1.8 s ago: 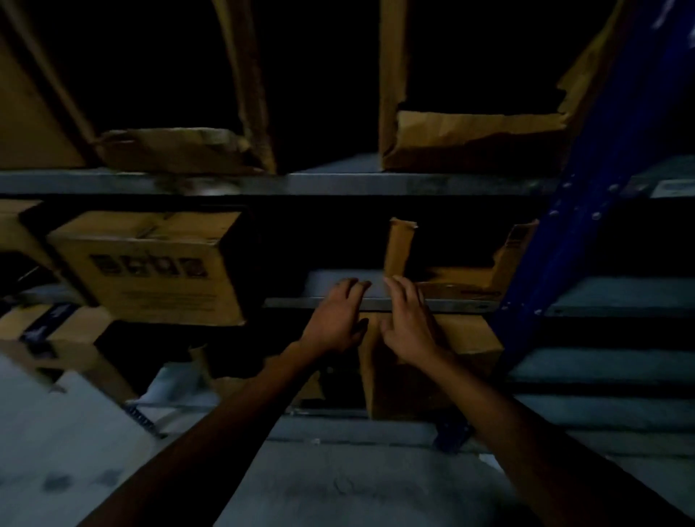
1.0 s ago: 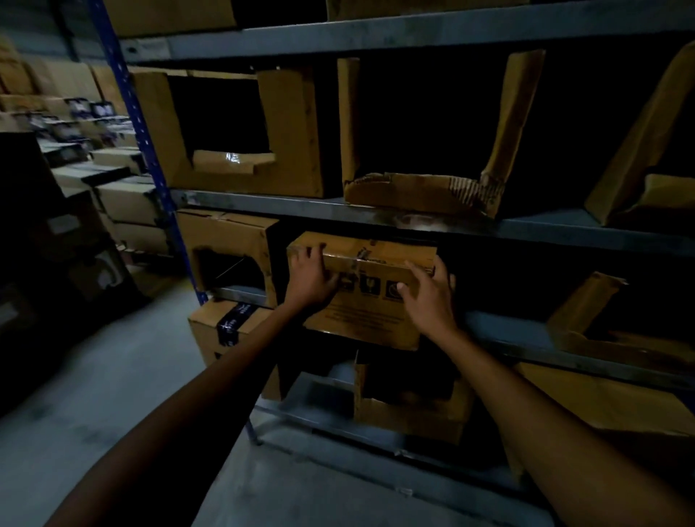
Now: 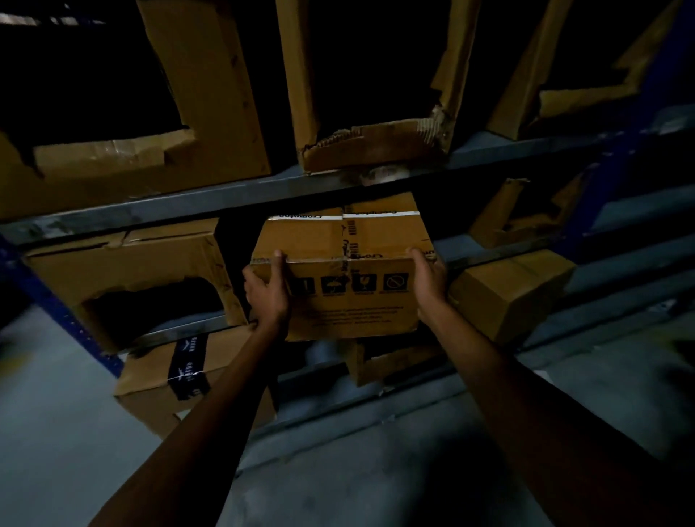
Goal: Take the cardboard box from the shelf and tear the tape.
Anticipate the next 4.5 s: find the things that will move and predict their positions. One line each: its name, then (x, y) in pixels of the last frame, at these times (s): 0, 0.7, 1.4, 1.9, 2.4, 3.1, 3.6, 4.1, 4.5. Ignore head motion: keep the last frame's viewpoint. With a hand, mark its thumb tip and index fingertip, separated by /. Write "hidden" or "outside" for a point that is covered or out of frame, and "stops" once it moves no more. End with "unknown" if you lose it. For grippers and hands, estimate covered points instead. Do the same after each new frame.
printed cardboard box with white and blue label: (345, 266) (385, 331) (410, 484) outside outside outside outside outside outside
left hand: (272, 250)/(261, 259) (280, 312)/(295, 320) (261, 358)/(298, 363) outside/(372, 506) outside/(304, 523) outside outside/(210, 494) outside outside
right hand: (411, 253)/(415, 253) (483, 337)/(483, 330) outside unknown

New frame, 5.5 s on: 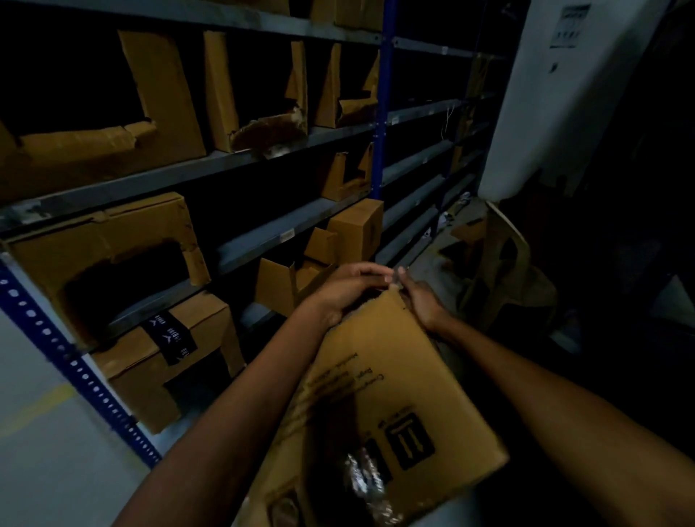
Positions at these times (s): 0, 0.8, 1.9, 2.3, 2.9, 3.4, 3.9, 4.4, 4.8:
printed cardboard box with white and blue label: (375, 418) (388, 396) (392, 384) (384, 370) (427, 449) (416, 423) (397, 414) (386, 386) (382, 368)
left hand: (392, 282)/(398, 279) (351, 271)/(338, 292) (370, 296)/(360, 325) (371, 287)/(360, 294) (399, 343)/(400, 314) (362, 293)/(361, 291) (326, 288)/(325, 282) (311, 299)/(310, 307) (317, 302)/(307, 303)
right hand: (393, 270)/(385, 291) (399, 291)/(402, 326) (393, 293)/(416, 309) (422, 312)/(440, 311) (405, 304)/(404, 307) (437, 317)/(450, 323) (483, 368)/(501, 373) (469, 348)/(475, 342) (458, 327)/(463, 311)

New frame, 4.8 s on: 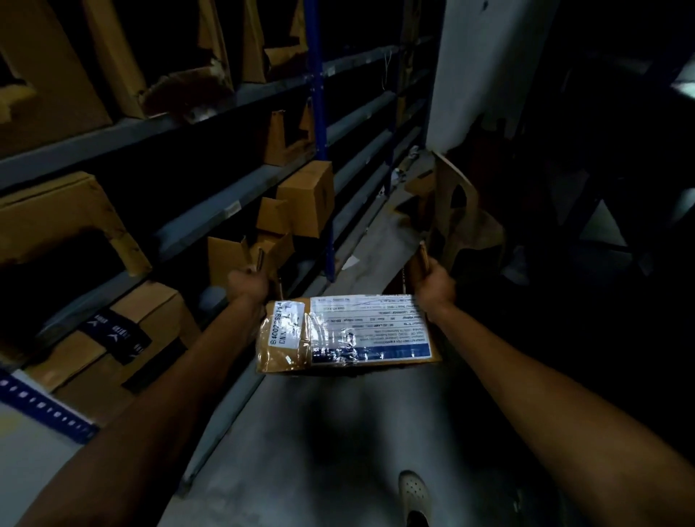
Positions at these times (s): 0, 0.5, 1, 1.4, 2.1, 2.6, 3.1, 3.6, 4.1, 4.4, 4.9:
printed cardboard box with white and blue label: (347, 326) (343, 262) (311, 189) (303, 164) (291, 173) (246, 173) (233, 169) (239, 161) (230, 177) (219, 178) (215, 179)
left hand: (271, 271)/(261, 274) (249, 216)/(250, 207) (192, 157)/(186, 135) (207, 160)/(193, 136) (245, 195)/(226, 181) (194, 192)/(187, 187) (193, 196)/(181, 187) (235, 184)/(225, 179) (217, 196)/(210, 200) (205, 196)/(196, 197) (200, 195)/(190, 197)
right hand: (416, 274)/(419, 258) (430, 222)/(435, 189) (388, 146)/(393, 112) (356, 120)/(354, 96) (326, 153)/(325, 154) (282, 158)/(285, 163) (268, 153)/(271, 161) (269, 175)/(265, 173) (252, 186)/(244, 181) (236, 180)/(231, 175) (232, 180)/(229, 176)

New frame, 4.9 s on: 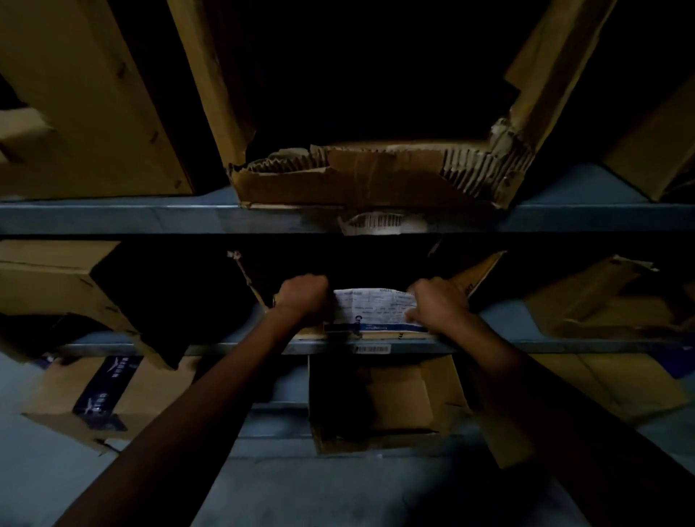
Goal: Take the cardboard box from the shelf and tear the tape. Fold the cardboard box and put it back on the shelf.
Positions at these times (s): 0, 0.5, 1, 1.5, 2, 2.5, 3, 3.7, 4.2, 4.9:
printed cardboard box with white and blue label: (369, 299) (368, 297) (367, 299) (368, 295) (368, 299) (366, 299) (365, 304) (348, 304) stops
plain cardboard box with cut-out front: (81, 299) (81, 299) (81, 299) (81, 299) (81, 299) (81, 299) (81, 299) (81, 299) (81, 299) (81, 279)
left hand: (331, 303)/(320, 295) (327, 299)/(314, 294) (321, 304)/(312, 301) (330, 298)/(314, 301) (322, 310)/(317, 308) (342, 330)/(327, 295) (347, 364)/(331, 313) (104, 404)/(92, 370) outside outside
right hand: (404, 310)/(410, 297) (405, 310)/(406, 297) (408, 310)/(407, 299) (408, 308)/(410, 291) (408, 315)/(410, 302) (412, 326)/(414, 300) (380, 377)/(394, 335) (176, 418)/(193, 389) (42, 409)/(82, 362) (134, 323)/(169, 322)

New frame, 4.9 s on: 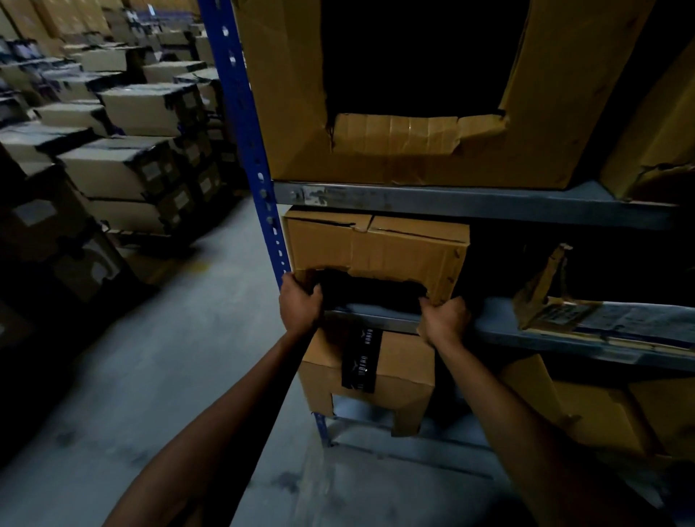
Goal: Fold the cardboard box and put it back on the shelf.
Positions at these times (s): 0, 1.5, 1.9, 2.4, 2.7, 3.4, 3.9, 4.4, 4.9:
plain cardboard box with cut-out front: (375, 259) (279, 373) outside outside outside outside outside outside outside
left hand: (319, 285)/(303, 279) (182, 401)/(191, 394) outside outside outside outside outside outside outside
right hand: (420, 300)/(439, 304) outside outside outside unknown

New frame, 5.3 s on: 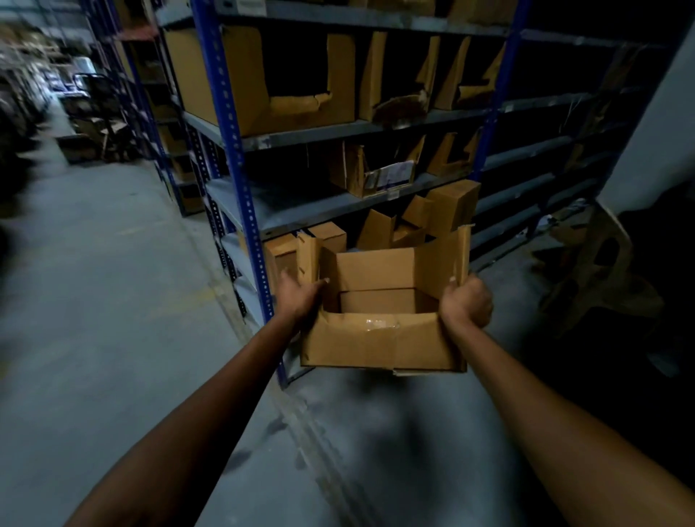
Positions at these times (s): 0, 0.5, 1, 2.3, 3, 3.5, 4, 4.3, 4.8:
plain cardboard box with cut-out front: (383, 302) (385, 249) (348, 215) (360, 208) (322, 197) (309, 201) (297, 197) (292, 196) (287, 197)
left hand: (327, 277)/(295, 271) (301, 225)/(303, 225) (270, 202)/(272, 199) (331, 224)/(317, 234) (313, 215)/(302, 205) (301, 222)/(298, 219) (289, 214)/(287, 213) (282, 208)/(281, 207) (283, 207)/(277, 208)
right hand: (457, 279)/(462, 285) (462, 223)/(464, 230) (415, 189)/(415, 191) (399, 208)/(399, 213) (352, 205)/(350, 194) (330, 222)/(320, 208) (320, 204)/(313, 203) (307, 201)/(303, 200) (305, 201)/(300, 202)

